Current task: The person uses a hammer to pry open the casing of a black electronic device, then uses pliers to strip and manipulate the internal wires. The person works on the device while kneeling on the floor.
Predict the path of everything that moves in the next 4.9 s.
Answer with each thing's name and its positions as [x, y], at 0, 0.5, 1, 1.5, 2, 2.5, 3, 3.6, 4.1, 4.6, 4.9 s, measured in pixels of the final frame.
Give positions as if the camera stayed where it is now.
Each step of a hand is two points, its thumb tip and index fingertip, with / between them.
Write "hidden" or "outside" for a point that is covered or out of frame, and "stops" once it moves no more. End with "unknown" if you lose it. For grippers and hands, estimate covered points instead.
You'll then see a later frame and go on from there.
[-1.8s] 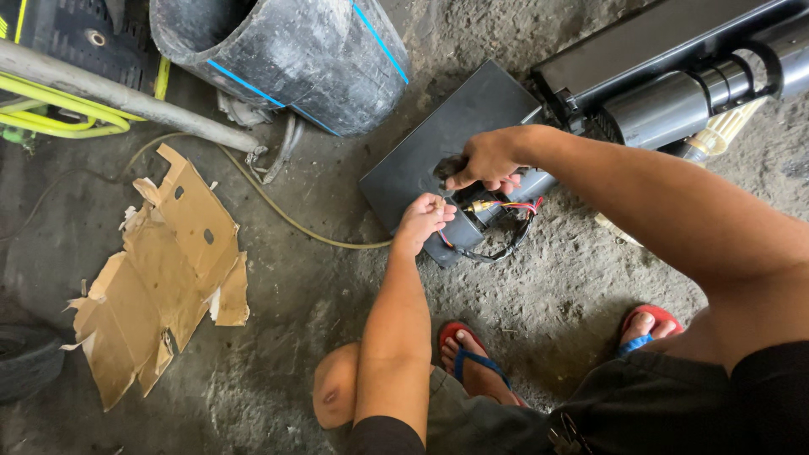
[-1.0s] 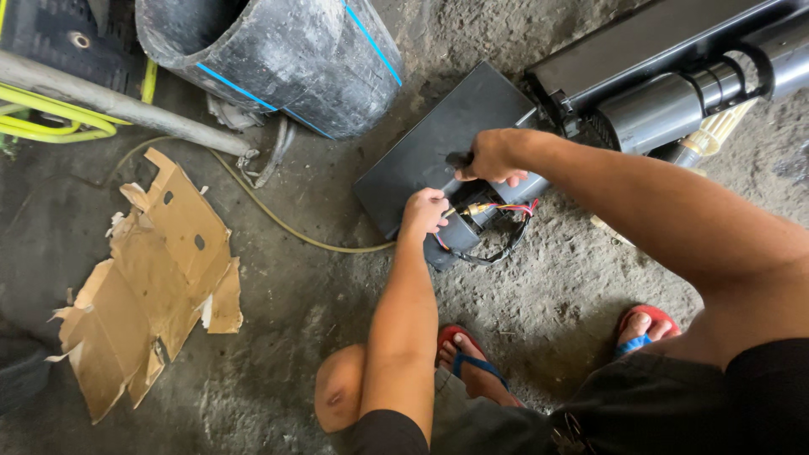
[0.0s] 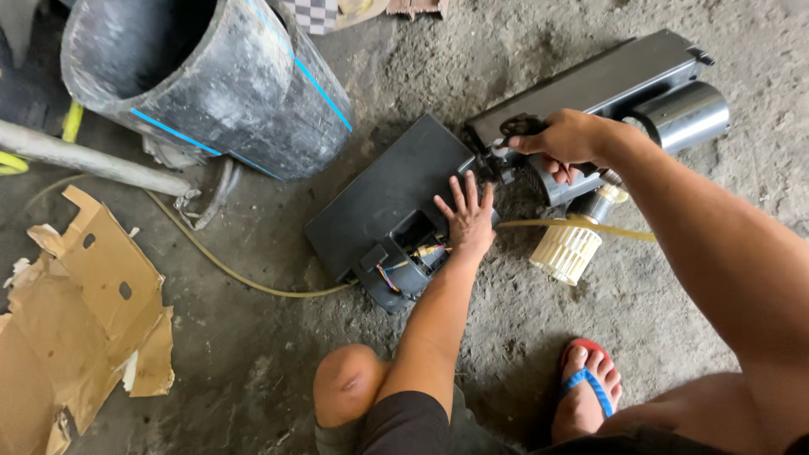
black blower fan housing with wires: [398, 212] [388, 198] [327, 192] [275, 200] [313, 185] [321, 175] [325, 165] [327, 165] [338, 161] stops
black air blow gun with yellow hose: [525, 128] [510, 109] [417, 114] [342, 136] [313, 168] [342, 178] [353, 169] [360, 166] [355, 199] [359, 199] [370, 171]
left hand: [491, 233]/[488, 183] [476, 205]/[459, 163] [354, 177]/[322, 128] [238, 186]/[214, 160] [224, 180]/[209, 160] [250, 156]/[230, 140] [252, 137]/[245, 120] [230, 143]/[242, 130] [246, 146]/[256, 132] stops
right hand: [511, 144]/[550, 170] [496, 126]/[535, 154] [408, 147]/[433, 159] [331, 164]/[342, 146] [317, 200]/[335, 176] [339, 208]/[350, 183] [346, 197]/[365, 173] [362, 191]/[377, 176] [360, 229]/[368, 209] [367, 227]/[373, 216] [373, 196]/[386, 186]

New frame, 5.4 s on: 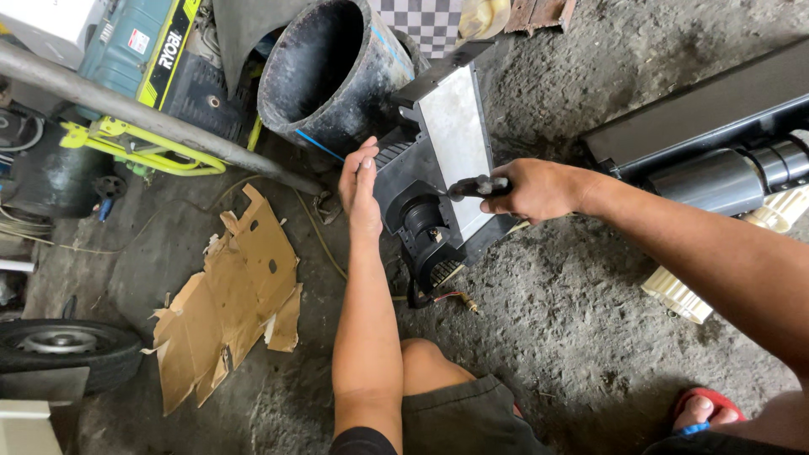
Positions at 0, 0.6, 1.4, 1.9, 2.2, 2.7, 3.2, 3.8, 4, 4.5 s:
black air blow gun with yellow hose: [482, 187] [470, 200] [461, 223] [461, 245] [454, 255] [453, 266] [460, 271] [458, 299] [461, 289] [461, 278]
right hand: [482, 212]/[485, 204] [472, 223]/[484, 212] [462, 242]/[476, 234] [471, 257]/[488, 258] [471, 266]/[483, 258] [474, 273]/[476, 261] [479, 274]/[491, 270] [472, 312]/[477, 293] [476, 300]/[486, 285] [480, 288]/[486, 273]

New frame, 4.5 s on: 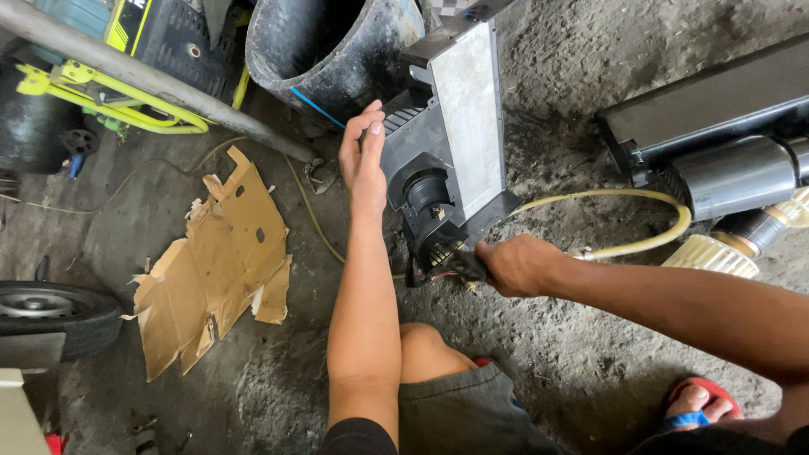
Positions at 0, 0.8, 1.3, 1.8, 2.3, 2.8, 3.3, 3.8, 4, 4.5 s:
black blower fan housing with wires: [444, 148] [445, 150] [455, 151] [461, 148] [459, 149] [457, 148] [455, 149] stops
black air blow gun with yellow hose: [469, 263] [508, 167] [578, 64] [549, 98] [537, 113] [529, 124] [508, 150] [502, 139] [503, 148] [513, 118]
right hand: [489, 274]/[496, 258] [504, 176]/[524, 178] [560, 91]/[588, 93] [533, 130]/[558, 125] [527, 141]/[553, 132] [517, 150]/[540, 137] [502, 177]/[519, 162] [498, 165]/[521, 155] [499, 173]/[513, 156] [501, 144]/[526, 139]

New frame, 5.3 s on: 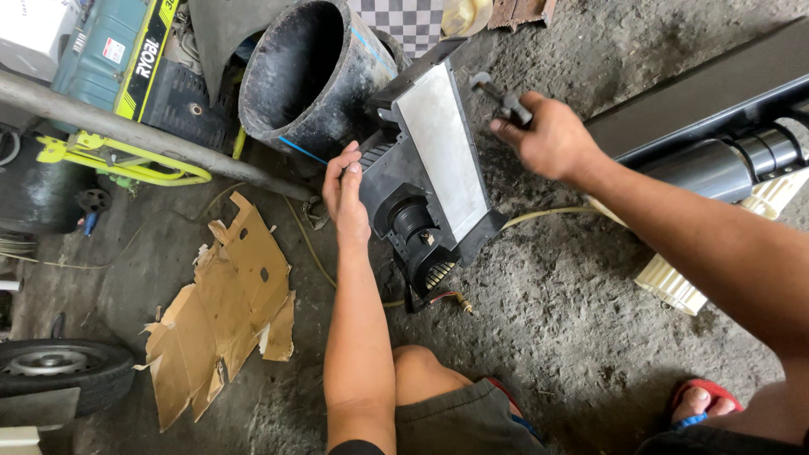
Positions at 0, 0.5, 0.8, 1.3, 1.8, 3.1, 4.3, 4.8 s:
black blower fan housing with wires: [423, 177] [425, 176] [426, 177] [424, 179] [423, 177] [430, 182] [439, 181] [438, 183]
black air blow gun with yellow hose: [509, 106] [513, 178] [501, 217] [489, 247] [476, 239] [472, 154] [567, 27] [528, 59]
left hand: [354, 167]/[358, 157] [353, 164]/[357, 155] [349, 167]/[355, 158] [354, 166]/[359, 157] [353, 165]/[359, 155] [363, 156]/[369, 148] [379, 163]/[388, 158] [377, 165]/[387, 158]
right hand: [494, 128]/[511, 130] [495, 189]/[518, 204] [497, 229]/[524, 238] [498, 267]/[495, 270] [477, 255]/[489, 259] [466, 184]/[485, 188] [547, 55]/[572, 86] [507, 89]/[547, 125]

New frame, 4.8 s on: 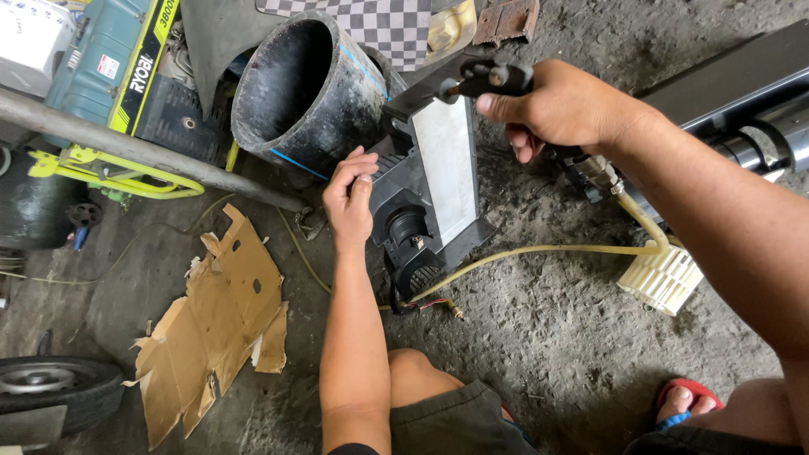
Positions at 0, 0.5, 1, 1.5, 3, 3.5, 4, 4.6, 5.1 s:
black air blow gun with yellow hose: [498, 80] [524, 59] [541, 47] [520, 57] [473, 129] [504, 125] [456, 202] [454, 176] [460, 182]
left hand: [365, 177]/[375, 170] [364, 177]/[372, 170] [364, 178]/[374, 171] [365, 178]/[373, 171] [365, 177]/[373, 169] [361, 178]/[370, 169] [362, 169]/[371, 164] [390, 168]/[389, 163] [387, 170]/[384, 159]
right hand: [480, 107]/[519, 138] [506, 84]/[533, 116] [525, 70]/[546, 99] [505, 84]/[529, 113] [469, 158]/[496, 174] [488, 140]/[518, 162] [459, 231]/[489, 237] [451, 207]/[477, 205] [464, 224]/[473, 210]

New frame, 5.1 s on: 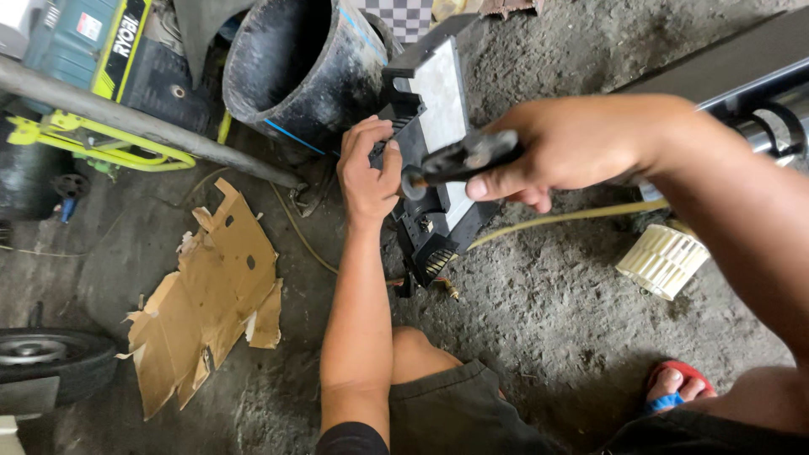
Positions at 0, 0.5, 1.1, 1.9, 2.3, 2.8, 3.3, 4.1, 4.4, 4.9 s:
black blower fan housing with wires: [430, 162] [425, 172] [474, 60] [697, 91] [696, 117] stops
black air blow gun with yellow hose: [470, 157] [563, 82] outside outside outside outside [676, 127] [579, 168] [592, 150] [714, 193]
left hand: [390, 143]/[388, 130] [390, 151]/[374, 135] [436, 74]/[460, 47] outside [542, 152]/[540, 127] [510, 146]/[501, 152] [510, 155]/[516, 131] [507, 145]/[510, 131] stops
right hand: [474, 201]/[483, 186] [566, 131]/[612, 152] outside outside outside outside [647, 138]/[686, 173] [571, 191]/[600, 197] [589, 174]/[602, 186] [676, 213]/[702, 244]

